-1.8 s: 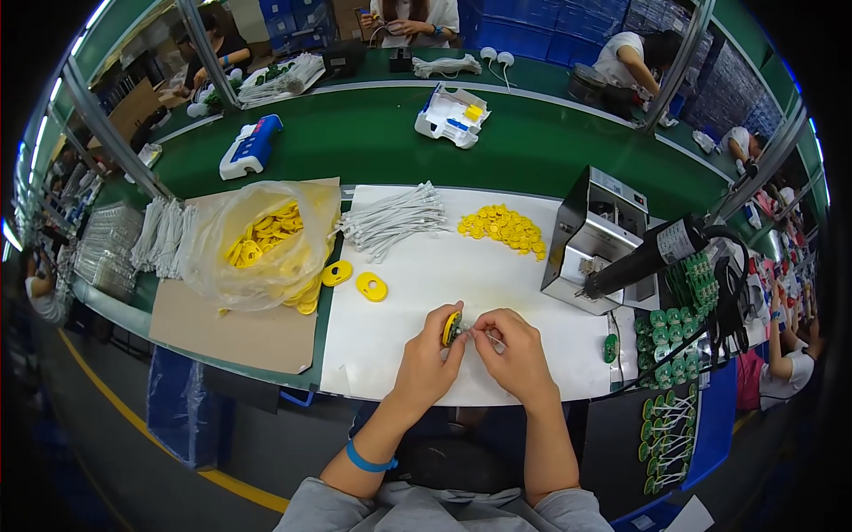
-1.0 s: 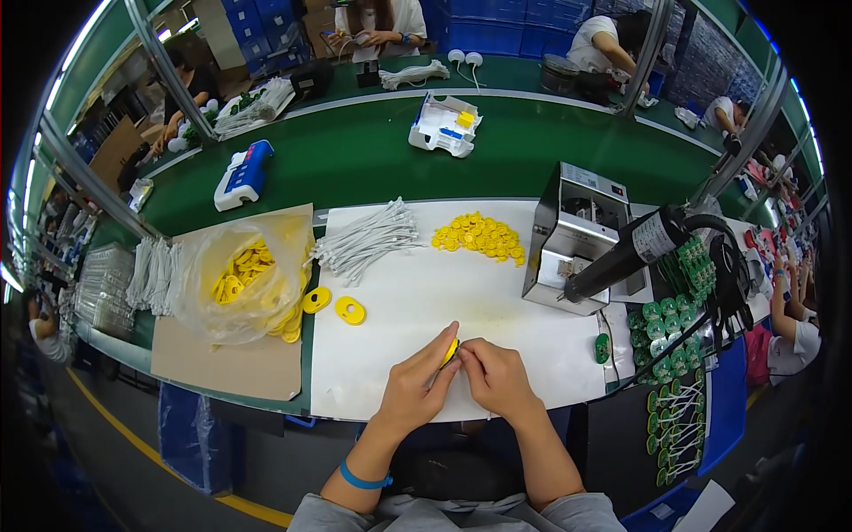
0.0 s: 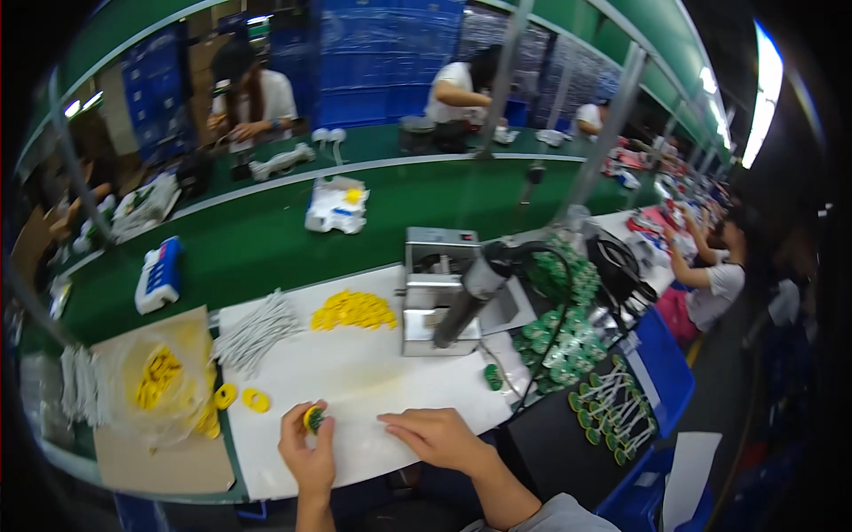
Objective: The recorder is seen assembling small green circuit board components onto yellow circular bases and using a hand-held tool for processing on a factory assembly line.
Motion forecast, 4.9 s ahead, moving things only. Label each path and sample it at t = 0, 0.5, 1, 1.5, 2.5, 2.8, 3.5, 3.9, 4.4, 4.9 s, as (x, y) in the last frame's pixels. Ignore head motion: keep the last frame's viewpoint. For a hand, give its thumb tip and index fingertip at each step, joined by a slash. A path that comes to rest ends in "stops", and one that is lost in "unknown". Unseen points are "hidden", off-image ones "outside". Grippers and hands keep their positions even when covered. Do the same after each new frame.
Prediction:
yellow base with fitted green circuit board: (314, 420) (366, 474) (355, 502) (480, 476) (635, 419) (628, 443) hidden hidden hidden hidden
short white cable: hidden (410, 491) (406, 510) (479, 513) (653, 406) (646, 432) hidden hidden hidden hidden
left hand: (328, 420)/(308, 405) (367, 476)/(361, 446) (349, 506)/(345, 485) (475, 477)/(457, 461) (538, 439)/(527, 425) (517, 435)/(517, 427) (478, 433)/(476, 424) (436, 462)/(425, 460) (385, 499)/(361, 507) (353, 515)/(332, 520)
right hand: (392, 433)/(384, 422) (455, 481)/(459, 495) (456, 499)/(452, 507) (482, 495)/(486, 469) (637, 423)/(637, 419) (629, 442)/(629, 442) (610, 433)/(612, 440) (455, 452)/(441, 443) (276, 353)/(283, 338) (259, 354)/(268, 341)

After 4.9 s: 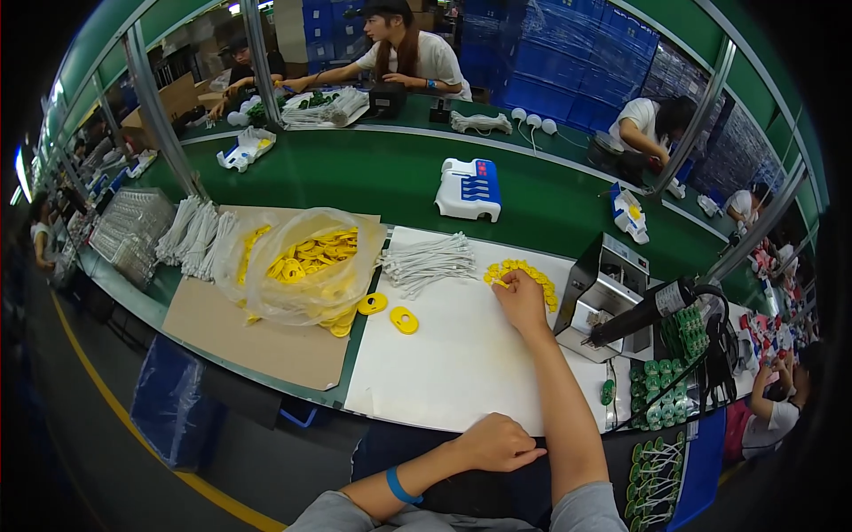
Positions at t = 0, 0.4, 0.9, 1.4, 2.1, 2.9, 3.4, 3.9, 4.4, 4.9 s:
small yellow button: (499, 283) (532, 320) (573, 371) (594, 364) (571, 357) hidden hidden hidden hidden hidden
yellow oval plastic base: (403, 319) (403, 319) (404, 319) (493, 384) (507, 383) (508, 394) (510, 390) (514, 391) stops
green oval circuit board: (607, 391) (607, 391) (607, 391) (607, 391) (607, 391) (607, 391) (607, 391) (606, 395) (567, 401) (544, 385)
left hand: (540, 452)/(511, 453) (540, 454)/(508, 454) (468, 347)/(472, 328) (565, 385)/(570, 372) (553, 374)/(558, 344) (543, 374)/(556, 343) (559, 378)/(572, 348) (565, 381)/(575, 352) (552, 381)/(562, 347) (541, 380)/(550, 344)
right hand: (493, 289)/(504, 282) (495, 312)/(500, 312) (573, 370)/(573, 363) (593, 368)/(592, 361) (571, 360)/(573, 355) (547, 367)/(549, 360) (573, 363)/(576, 357) (630, 380)/(638, 364) (594, 383)/(600, 363) (572, 368)/(570, 363)

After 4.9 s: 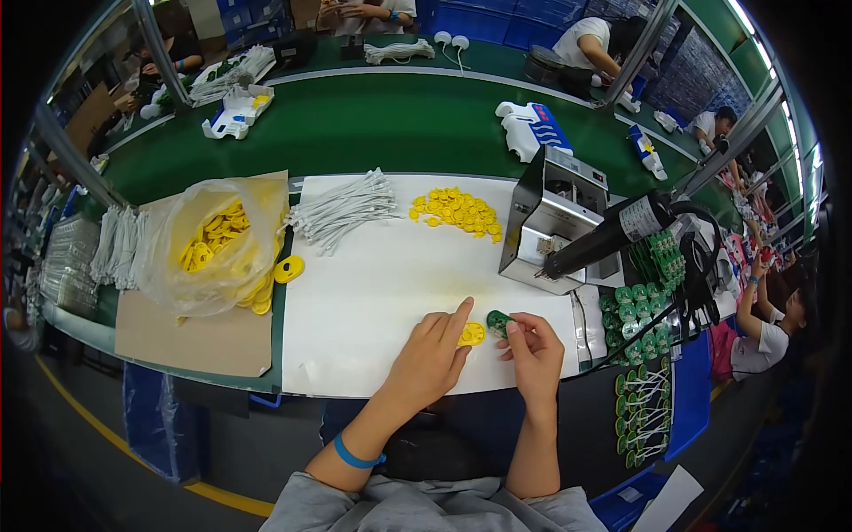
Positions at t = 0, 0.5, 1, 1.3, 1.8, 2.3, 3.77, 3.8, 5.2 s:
yellow oval plastic base: (469, 334) (480, 334) (503, 336) (508, 333) (510, 331) (503, 336) (438, 395) (440, 395) (443, 410)
green oval circuit board: (499, 323) (465, 335) (478, 344) (479, 344) (477, 345) (482, 345) (475, 335) stops
left hand: (465, 349)/(468, 300) (480, 350)/(479, 291) (502, 350)/(490, 288) (496, 339)/(492, 340) (497, 336)/(494, 338) (489, 343)/(487, 341) (412, 412)/(419, 387) (411, 414)/(418, 390) (421, 443)/(422, 408)
right hand: (509, 326)/(507, 320) (492, 326)/(492, 322) (516, 328)/(507, 325) (522, 326)/(513, 321) (521, 327)/(514, 321) (512, 330)/(504, 326) (453, 387)/(449, 367) (455, 390)/(452, 369) (460, 400)/(457, 379)

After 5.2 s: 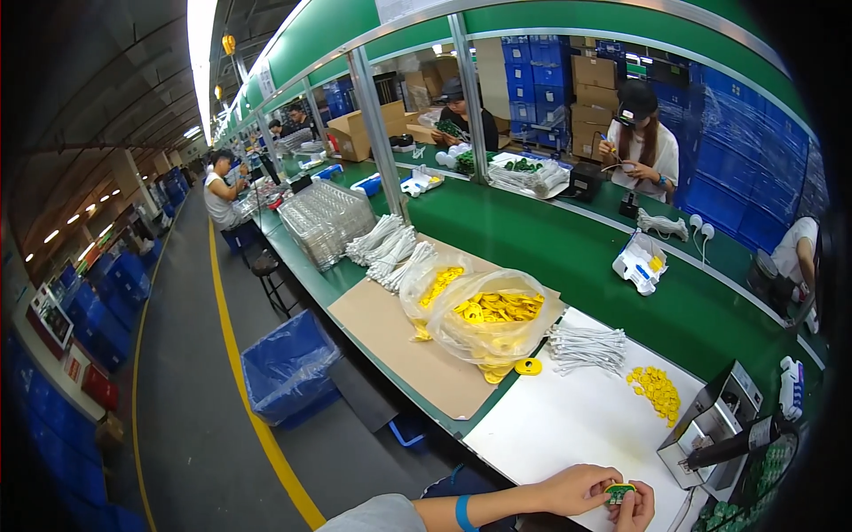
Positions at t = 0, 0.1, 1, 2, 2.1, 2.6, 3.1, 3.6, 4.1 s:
yellow oval plastic base: (619, 492) (623, 491) (663, 489) hidden hidden hidden hidden hidden hidden
green oval circuit board: (618, 495) (622, 493) (664, 489) (685, 471) (685, 470) (681, 464) stops
black electric screwdriver: (736, 444) (736, 444) (736, 444) (742, 470) (750, 465) (749, 439) (722, 470) (707, 475) (711, 483)
left hand: (606, 499)/(618, 481) (611, 502)/(625, 479) (660, 497)/(669, 485) (680, 477)/(686, 469) (680, 476)/(686, 467) (675, 472)/(682, 462) stops
right hand: (626, 493)/(628, 485) (627, 493)/(629, 484) (675, 496)/(675, 487) (775, 459)/(763, 435) (780, 448)/(765, 435) (759, 418)/(758, 410) (742, 449)/(743, 426) (725, 457)/(729, 433) (735, 469)/(734, 439)

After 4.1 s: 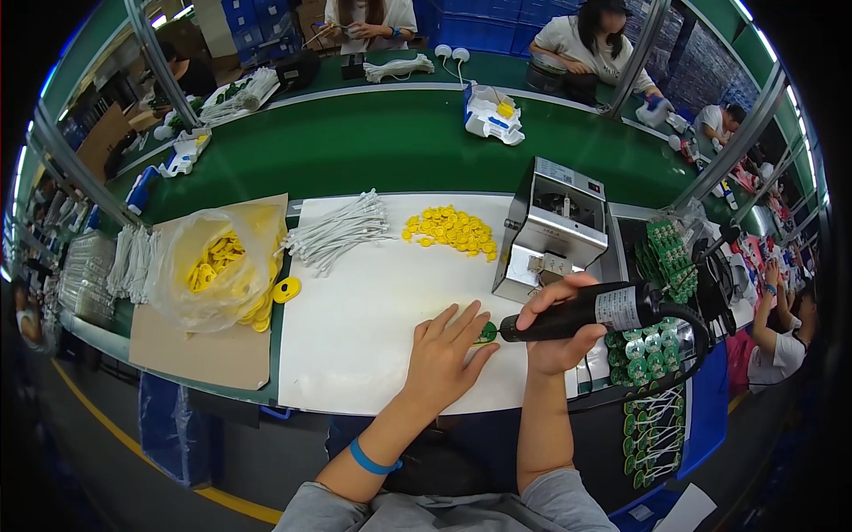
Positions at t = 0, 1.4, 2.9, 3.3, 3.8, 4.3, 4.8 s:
green oval circuit board: (485, 331) (473, 329) (460, 332) (463, 332) (470, 329) (475, 330) (473, 351)
black electric screwdriver: (583, 311) (577, 317) (577, 318) (577, 318) (577, 315) (577, 313) (601, 274)
left hand: (489, 346)/(487, 321) (474, 344)/(474, 334) (464, 345)/(461, 335) (469, 344)/(465, 324) (470, 341)/(470, 329) (474, 342)/(474, 331) (473, 364)/(472, 355)
right hand: (601, 335)/(568, 270) (580, 347)/(548, 276) (581, 344)/(547, 277) (572, 339)/(546, 275) (557, 331)/(552, 274) (562, 329)/(556, 274) (542, 332)/(562, 292)

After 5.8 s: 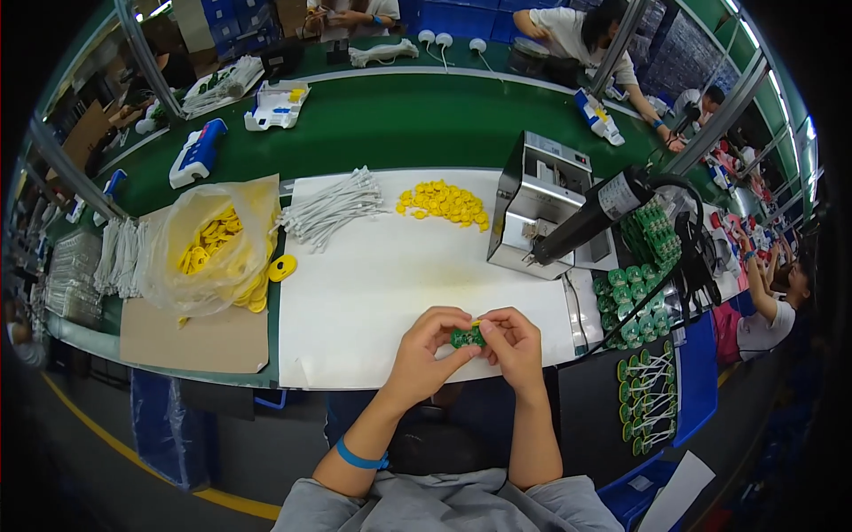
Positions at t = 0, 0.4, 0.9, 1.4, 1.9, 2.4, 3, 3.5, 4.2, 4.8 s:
yellow oval plastic base: (467, 334) (486, 320) (479, 318) (474, 326) (479, 329) hidden hidden hidden hidden hidden
green oval circuit board: (467, 338) (487, 321) (479, 322) (474, 329) (478, 331) (507, 330) (503, 300) (487, 292) (482, 290) (475, 293)
black electric screwdriver: (592, 217) (592, 217) (592, 217) (592, 217) (592, 217) (592, 217) (592, 217) (588, 241) (560, 267) (559, 269)
left hand: (475, 352)/(471, 325) (471, 328)/(475, 309) (464, 324)/(470, 309) (464, 330)/(470, 314) (482, 340)/(483, 314) (508, 346)/(511, 330) (506, 313)/(504, 299) (489, 302)/(489, 287) (483, 302)/(484, 289) (476, 305)/(475, 292)
right hand: (483, 323)/(480, 320) (501, 307)/(497, 308) (493, 310)/(491, 307) (484, 314)/(481, 319) (490, 318)/(488, 322) (515, 315)/(510, 302) (593, 273)/(592, 257) (557, 230)/(577, 192) (513, 253)/(536, 222) (511, 256)/(528, 229)

